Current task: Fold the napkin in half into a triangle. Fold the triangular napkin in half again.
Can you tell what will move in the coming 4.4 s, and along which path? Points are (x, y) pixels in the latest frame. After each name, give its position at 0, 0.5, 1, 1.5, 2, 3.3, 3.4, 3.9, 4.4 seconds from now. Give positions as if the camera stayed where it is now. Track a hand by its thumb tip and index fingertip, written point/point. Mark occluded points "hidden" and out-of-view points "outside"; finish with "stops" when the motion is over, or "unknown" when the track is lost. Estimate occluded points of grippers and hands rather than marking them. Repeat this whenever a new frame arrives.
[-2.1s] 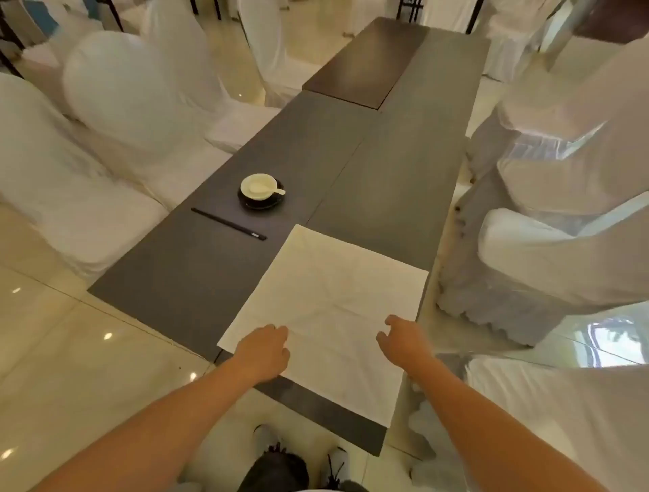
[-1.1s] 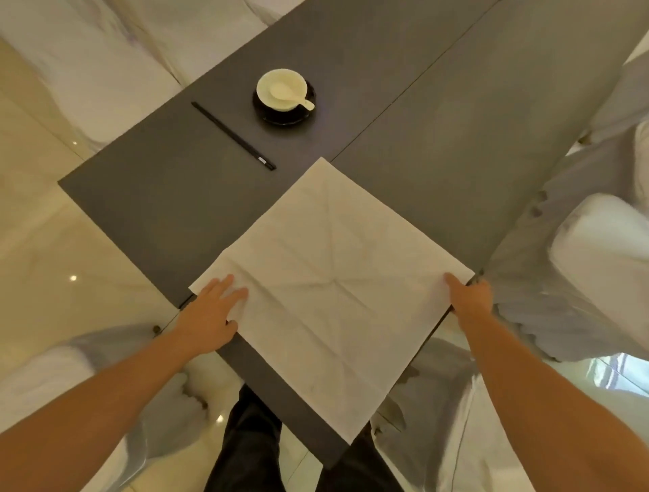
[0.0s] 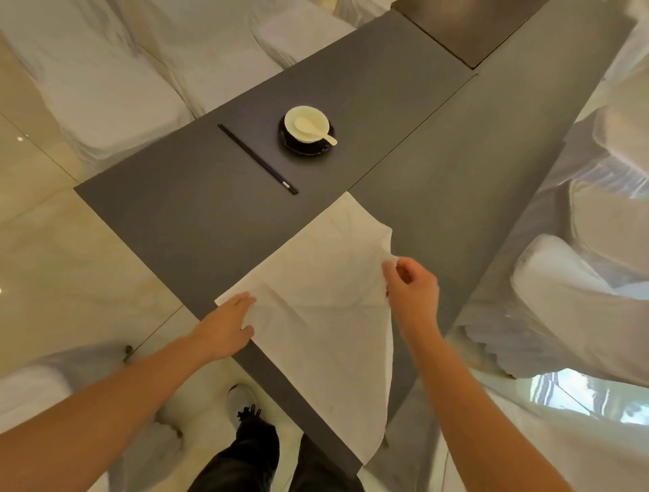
white cloth napkin: (327, 309) (310, 301) (305, 303) (301, 308) (303, 303) (305, 306) stops
left hand: (252, 324)/(253, 295) (252, 288)/(257, 284) (248, 285)/(252, 278) (232, 307)/(231, 302) (240, 292)/(236, 292) (232, 299)/(227, 298) (233, 299)/(227, 298) (229, 297)/(218, 301) (230, 293)/(224, 292)
right hand: (390, 265)/(384, 274) (244, 312)/(250, 295) (292, 396)/(312, 366) (321, 407)/(320, 388) (332, 415)/(329, 401) (346, 477)/(348, 431) (344, 467)/(348, 420) (341, 473)/(348, 436) (356, 376)/(358, 380)

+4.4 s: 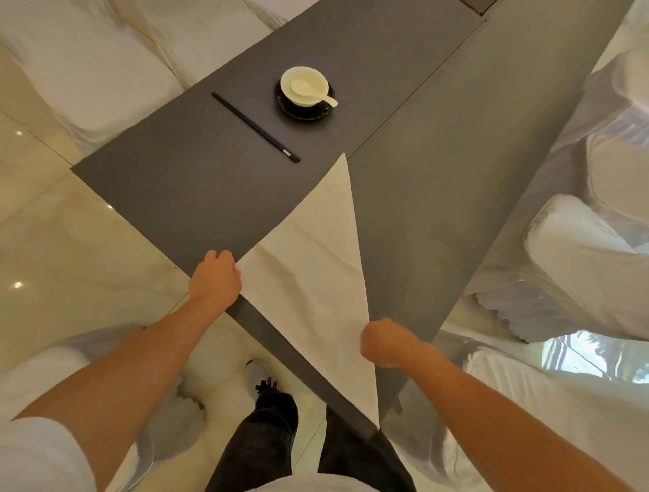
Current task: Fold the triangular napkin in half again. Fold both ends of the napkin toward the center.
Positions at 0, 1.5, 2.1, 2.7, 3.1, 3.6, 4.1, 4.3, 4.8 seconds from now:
white cloth napkin: (316, 279) (321, 273) (328, 259) (335, 300) (332, 303) (331, 302) (332, 309) stops
left hand: (237, 266)/(231, 266) (308, 291)/(286, 263) (292, 282)/(263, 255) (263, 263)/(274, 271) (275, 274)/(270, 273) (270, 268)/(268, 267) (254, 260)/(241, 265) (277, 262)/(253, 248) (307, 287)/(288, 256)
right hand: (369, 341)/(371, 346) (343, 175)/(346, 176) (370, 153)/(368, 148) (371, 355)/(363, 357) (386, 380)/(380, 377) (387, 404)/(373, 386) (387, 397)/(376, 388) (372, 313)/(360, 296) (343, 301)/(337, 266)

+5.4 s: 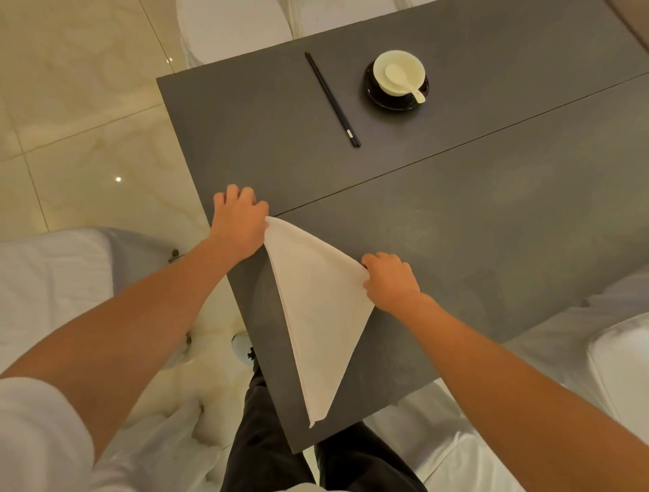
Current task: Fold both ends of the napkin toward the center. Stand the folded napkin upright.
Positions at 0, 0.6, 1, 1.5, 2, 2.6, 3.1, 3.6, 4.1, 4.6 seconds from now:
white cloth napkin: (317, 299) (345, 298) (348, 302) (348, 304) (349, 305) (353, 305) (349, 305) (353, 309) (347, 311) (346, 318)
left hand: (262, 221)/(257, 216) (299, 300)/(305, 294) (297, 362)/(307, 344) (308, 362)/(310, 353) (336, 354)/(321, 352) (361, 314)/(343, 269) (332, 344)/(317, 304) (329, 356)/(320, 311) (320, 307)/(332, 317) (339, 335)/(332, 334)
right hand: (372, 280)/(366, 271) (425, 287)/(409, 279) (428, 302)/(413, 289) (423, 314)/(418, 302) (415, 301)/(414, 302) (362, 313)/(375, 279) (380, 317)/(396, 283) (403, 299)/(406, 301) (340, 344)/(340, 328) (370, 341)/(356, 330)

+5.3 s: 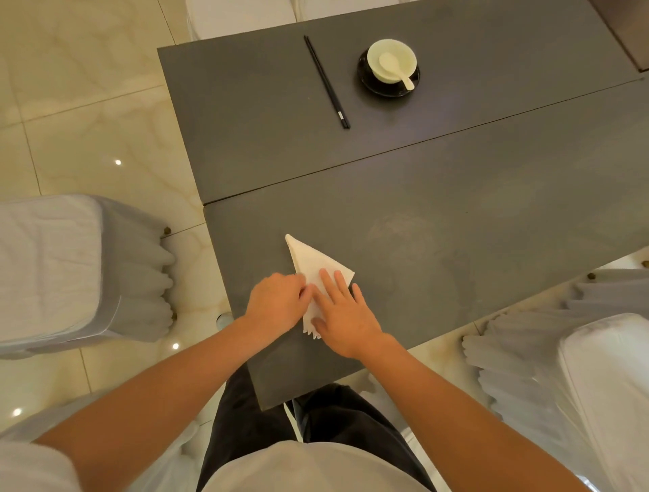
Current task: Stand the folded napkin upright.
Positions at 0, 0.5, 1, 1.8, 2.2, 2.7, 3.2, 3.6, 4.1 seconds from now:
white cloth napkin: (316, 281) (318, 285) (318, 297) (313, 308) (315, 312) (334, 326) (311, 243) (267, 160) (263, 105)
left hand: (308, 283)/(296, 300) (318, 313)/(310, 272) (306, 326)/(302, 283) (285, 321)/(269, 322) (309, 298)/(303, 276) (340, 322)/(333, 312) (298, 197)/(308, 204) (264, 114)/(258, 137) (259, 75)/(260, 78)
right hand: (316, 315)/(314, 282) (327, 300)/(327, 266) (319, 332)/(336, 294) (355, 320)/(359, 306) (333, 344)/(343, 351) (330, 361)/(336, 352) (349, 256)/(343, 246) (301, 176)/(301, 177) (294, 129)/(296, 130)

